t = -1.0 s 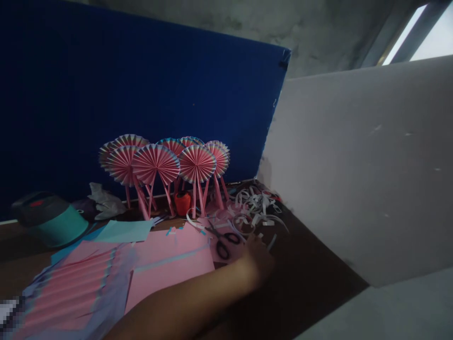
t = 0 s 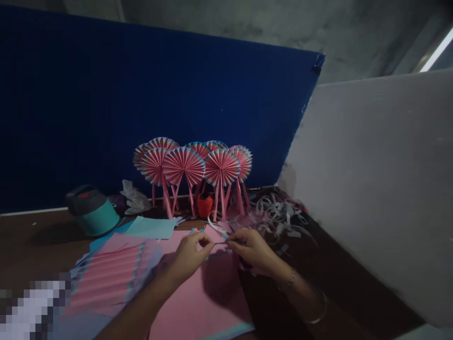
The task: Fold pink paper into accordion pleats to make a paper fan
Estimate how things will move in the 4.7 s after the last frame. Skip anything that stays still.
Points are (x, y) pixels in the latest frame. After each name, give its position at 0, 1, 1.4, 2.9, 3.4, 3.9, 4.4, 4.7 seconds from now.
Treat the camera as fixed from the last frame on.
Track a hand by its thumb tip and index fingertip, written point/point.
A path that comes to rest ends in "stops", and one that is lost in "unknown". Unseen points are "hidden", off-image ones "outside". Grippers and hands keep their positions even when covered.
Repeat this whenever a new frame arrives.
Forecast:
left hand: (212, 243)/(211, 251) (209, 246)/(212, 251) (204, 239)/(205, 243) (211, 263)/(215, 268) (211, 265)/(214, 269) (212, 265)/(219, 263) stops
right hand: (229, 243)/(226, 247) (227, 246)/(224, 250) (240, 228)/(236, 233) (229, 252)/(226, 256) (230, 251)/(227, 257) (231, 252)/(226, 257) (232, 251)/(232, 256) (236, 250)/(236, 255)

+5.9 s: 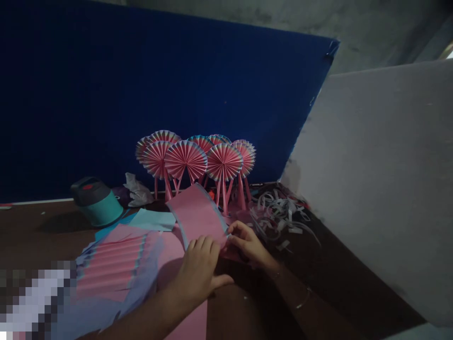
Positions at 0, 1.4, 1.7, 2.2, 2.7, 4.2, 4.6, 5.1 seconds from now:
pink paper sheet with blue edges: (199, 219) (189, 242) (189, 241) (190, 240) (191, 240) (190, 230) (195, 231) (199, 231)
left hand: (229, 279)/(218, 256) (169, 272)/(170, 282) (169, 271)/(170, 282) (172, 279)/(197, 265) (170, 283)/(187, 277) (174, 253)/(184, 244) (184, 265)/(185, 269) (180, 262)/(182, 269)
right hand: (226, 237)/(230, 233) (220, 259)/(219, 263) (221, 259)/(219, 262) (217, 260)/(206, 256) (215, 269)/(215, 272) (208, 258)/(202, 247) (213, 259)/(214, 264) (219, 256)/(217, 262)

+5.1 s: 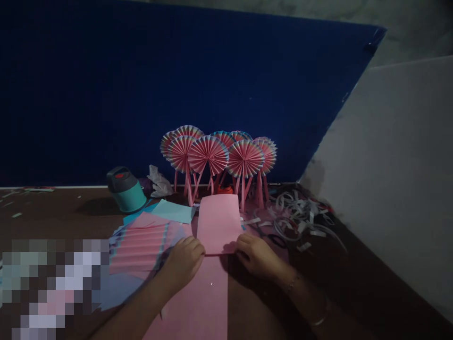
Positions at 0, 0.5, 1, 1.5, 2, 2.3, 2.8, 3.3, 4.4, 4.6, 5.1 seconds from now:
pink paper sheet with blue edges: (219, 225) (217, 225) (216, 225) (216, 226) (216, 226) (216, 225) (216, 225) (214, 224) (201, 217) (206, 230) (209, 232)
left hand: (201, 252)/(203, 259) (196, 250)/(204, 256) (195, 251)/(199, 255) (193, 253)/(199, 256) (195, 253)/(208, 254) (199, 254)/(221, 251) (197, 257)/(204, 263) (183, 245)/(190, 252) (201, 248)/(210, 235) (209, 254)/(214, 253) (205, 259)/(208, 265)
right hand: (239, 251)/(236, 256) (240, 248)/(235, 252) (241, 246)/(237, 247) (241, 247)/(237, 248) (242, 247)/(236, 249) (243, 247)/(235, 246) (239, 255)/(237, 258) (239, 245)/(235, 249) (236, 251)/(232, 234) (226, 258)/(224, 257) (233, 255)/(227, 256)

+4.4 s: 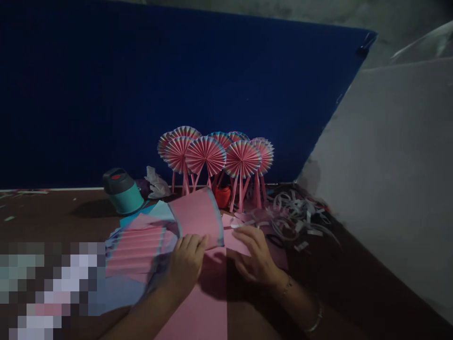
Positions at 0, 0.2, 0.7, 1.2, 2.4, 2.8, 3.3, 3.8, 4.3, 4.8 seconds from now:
pink paper sheet with blue edges: (198, 218) (204, 231) (207, 233) (208, 234) (205, 234) (205, 233) (207, 232) (199, 228) (199, 227) (211, 233)
left hand: (198, 249)/(208, 236) (207, 255)/(213, 254) (203, 260)/(206, 266) (188, 258)/(192, 265) (188, 260)/(211, 253) (196, 264)/(205, 268) (173, 240)/(183, 242) (209, 244)/(209, 260) (193, 246)/(202, 225) (203, 255)/(204, 262)
right hand: (234, 251)/(229, 234) (224, 259)/(222, 258) (231, 256)/(225, 257) (231, 249)/(226, 253) (232, 249)/(229, 251) (230, 252)/(227, 254) (230, 251)/(228, 255) (225, 257)/(218, 254) (226, 278)/(218, 266) (228, 255)/(223, 255)

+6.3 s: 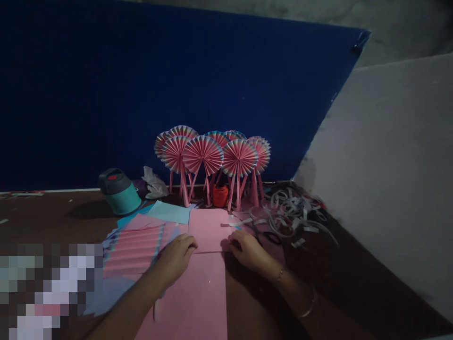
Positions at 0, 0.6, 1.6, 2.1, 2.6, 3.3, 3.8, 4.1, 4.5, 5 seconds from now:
pink paper sheet with blue edges: (210, 231) (210, 232) (190, 227) (209, 233) (209, 233) (210, 231) (210, 232) (209, 232) (209, 232) (204, 227)
left hand: (191, 247)/(196, 252) (188, 254)/(196, 261) (196, 247)/(202, 246) (203, 256)/(209, 250) (201, 253)/(203, 261) (189, 249)/(195, 252) (188, 250)/(193, 253) (189, 250)/(198, 250) (186, 255)/(194, 261) (196, 248)/(205, 246)
right hand: (233, 245)/(231, 248) (231, 254)/(221, 252) (227, 261)/(215, 254) (227, 253)/(221, 254) (231, 254)/(229, 254) (229, 241)/(231, 247) (230, 242)/(232, 248) (232, 243)/(230, 243) (230, 254)/(228, 257) (230, 243)/(223, 243)

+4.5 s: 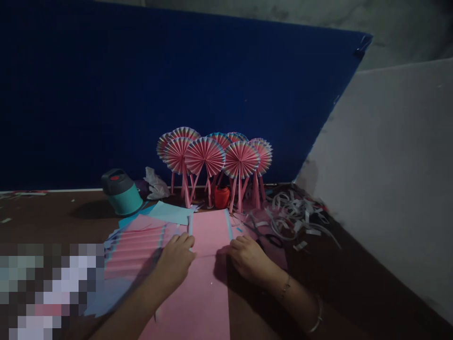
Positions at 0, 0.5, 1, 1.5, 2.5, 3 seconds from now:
left hand: (187, 256)/(195, 263) (197, 249)/(206, 247) (194, 242)/(203, 228) (204, 259)/(214, 250) (189, 252)/(192, 258) (188, 252)/(192, 256)
right hand: (232, 256)/(230, 259) (232, 245)/(224, 245) (229, 267)/(218, 260) (226, 258)/(223, 257) (228, 243)/(229, 248) (229, 243)/(229, 248)

